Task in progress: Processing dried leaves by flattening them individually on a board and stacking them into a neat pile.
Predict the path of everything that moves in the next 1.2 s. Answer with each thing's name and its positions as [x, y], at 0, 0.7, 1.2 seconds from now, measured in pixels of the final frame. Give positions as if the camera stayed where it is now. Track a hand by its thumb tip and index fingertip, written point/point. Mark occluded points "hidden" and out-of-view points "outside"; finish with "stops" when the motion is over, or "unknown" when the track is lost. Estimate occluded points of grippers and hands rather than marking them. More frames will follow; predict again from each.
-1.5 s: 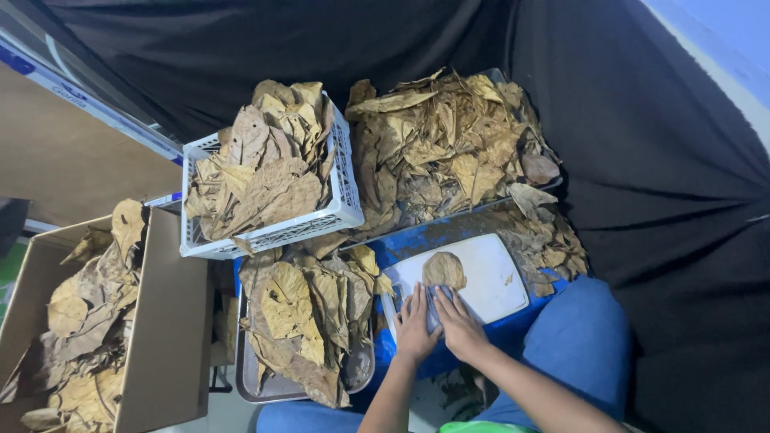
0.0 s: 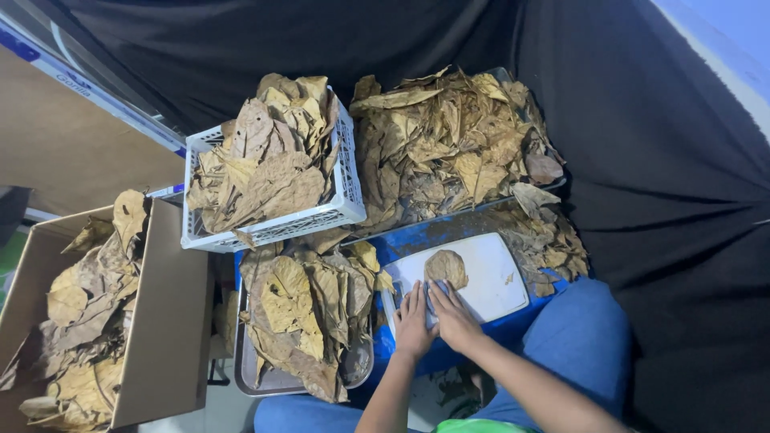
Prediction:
small blue-gray cloth: [438, 290] [425, 261] [442, 303]
right hand: [436, 322]/[430, 289] [430, 278]/[423, 256] [446, 327]/[434, 308]

